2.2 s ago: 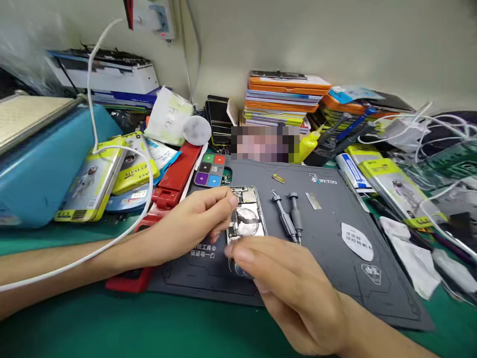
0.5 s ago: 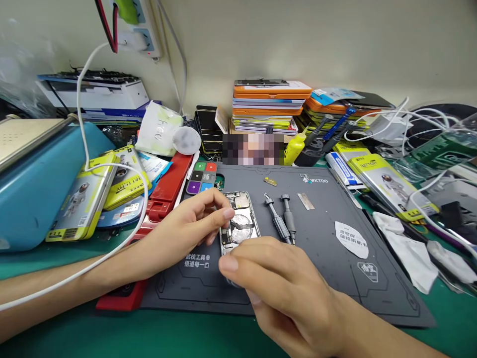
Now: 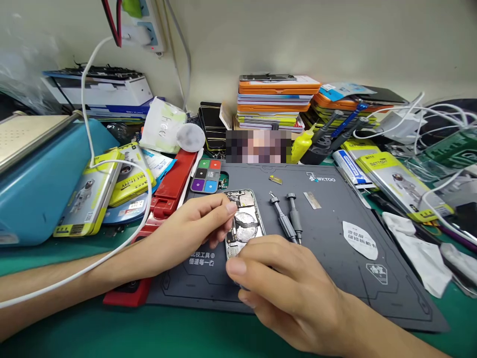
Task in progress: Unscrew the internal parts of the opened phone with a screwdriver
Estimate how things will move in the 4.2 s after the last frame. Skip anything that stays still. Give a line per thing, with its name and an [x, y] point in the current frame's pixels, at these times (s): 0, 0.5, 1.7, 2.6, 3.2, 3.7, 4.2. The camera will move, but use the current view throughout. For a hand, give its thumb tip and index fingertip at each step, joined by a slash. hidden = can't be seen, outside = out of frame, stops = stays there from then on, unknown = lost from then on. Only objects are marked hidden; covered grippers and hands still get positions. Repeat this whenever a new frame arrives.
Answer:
left hand: [244, 202]/[227, 229] [243, 203]/[231, 223] [249, 236]/[252, 241] [245, 237]/[252, 242] [249, 237]/[251, 238] [250, 233]/[250, 238] [247, 231]/[250, 236]
right hand: [253, 277]/[226, 270] [251, 277]/[222, 271] [291, 219]/[304, 174] [288, 212]/[303, 174] [287, 205]/[296, 172] [288, 204]/[303, 173] [288, 205]/[303, 173]

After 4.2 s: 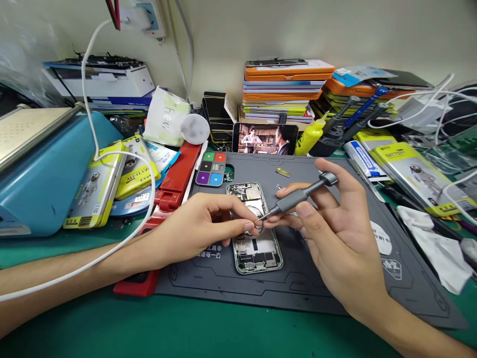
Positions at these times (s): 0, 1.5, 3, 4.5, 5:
opened phone: [253, 226] [253, 226] [253, 224] [255, 255] [256, 255]
gray precision screwdriver: [298, 197] [291, 200] [311, 192] [282, 201] [278, 198]
left hand: [255, 225]/[258, 230] [258, 230]/[265, 237] [256, 267]/[263, 270] [252, 270]/[261, 277] [249, 279]/[244, 286]
right hand: [300, 198]/[317, 164] [296, 196]/[304, 165] [321, 186]/[334, 152] [279, 214]/[294, 174] [277, 210]/[287, 171]

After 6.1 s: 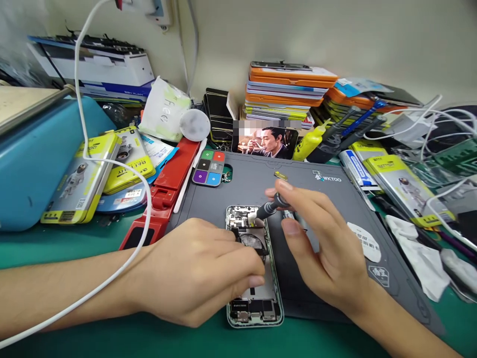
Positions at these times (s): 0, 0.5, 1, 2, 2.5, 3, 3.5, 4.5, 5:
gray precision screwdriver: [270, 208] [271, 211] [270, 209] [302, 198] [294, 207] [294, 206] [291, 209] [287, 212] [287, 212]
left hand: [254, 273]/[251, 283] [249, 246]/[226, 260] [247, 246]/[232, 260] [254, 235]/[260, 238] [252, 238]/[265, 243] [251, 235]/[269, 243] [253, 238]/[269, 247] [257, 249]/[273, 251] [260, 251]/[273, 251]
right hand: [286, 222]/[278, 184] [286, 225]/[280, 188] [271, 221]/[271, 187] [301, 203]/[320, 164] [296, 208]/[307, 170] [294, 208]/[306, 170] [291, 208]/[300, 172] [290, 209]/[294, 172] [290, 208]/[292, 172]

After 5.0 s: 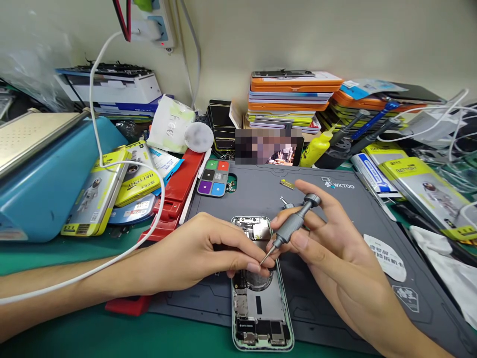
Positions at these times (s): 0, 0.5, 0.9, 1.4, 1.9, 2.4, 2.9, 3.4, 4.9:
gray precision screwdriver: [291, 226] [294, 224] [292, 225] [288, 224] [287, 224] [288, 224] [289, 224] [288, 223] [278, 226]
left hand: [263, 268]/[278, 268] [263, 266]/[277, 266] [263, 265]/[277, 267] [260, 259]/[274, 266] [261, 263]/[275, 268] [262, 261]/[274, 268] [261, 263]/[275, 270] [261, 257]/[272, 268] [249, 219]/[248, 230]
right hand: [294, 222]/[296, 183] [296, 222]/[300, 182] [295, 219]/[297, 182] [290, 218]/[289, 182] [289, 221]/[288, 184] [290, 219]/[291, 184] [289, 219]/[290, 185] [291, 219]/[290, 182] [278, 243]/[286, 198]

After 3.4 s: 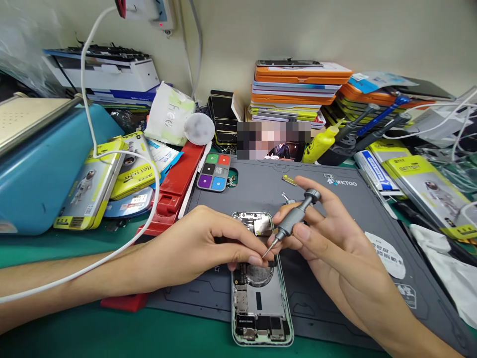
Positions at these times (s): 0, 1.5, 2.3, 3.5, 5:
opened phone: [260, 274] [260, 274] [260, 274] [260, 269] [258, 253]
gray precision screwdriver: [292, 220] [282, 223] [287, 232] [394, 294] hidden
left hand: [263, 254]/[275, 265] [251, 215]/[250, 226] [259, 221]/[251, 231] [255, 324]/[239, 293] [238, 302]/[236, 287]
right hand: [296, 217]/[295, 179] [281, 240]/[294, 195] [298, 236]/[283, 201] [406, 287]/[395, 235] unknown

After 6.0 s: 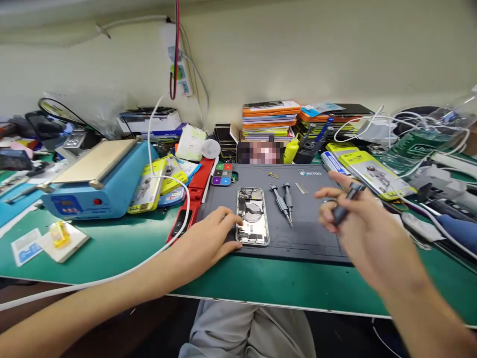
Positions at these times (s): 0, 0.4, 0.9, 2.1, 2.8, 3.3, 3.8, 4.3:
gray precision screwdriver: [346, 204] [318, 218] [278, 217] [255, 231] [279, 226] [266, 227] [256, 229] [263, 227]
left hand: [237, 242]/[244, 227] [247, 249]/[245, 230] [244, 253]/[232, 238] [242, 241]/[238, 238] [242, 236]/[244, 239] [241, 220]/[228, 232] [243, 221]/[227, 230] [244, 228]/[244, 232]
right hand: [332, 190]/[327, 175] [303, 223]/[314, 196] [268, 226]/[281, 203] [266, 248]/[256, 211] [268, 235]/[284, 203] [260, 238]/[267, 202] [251, 240]/[247, 210] [261, 240]/[265, 205]

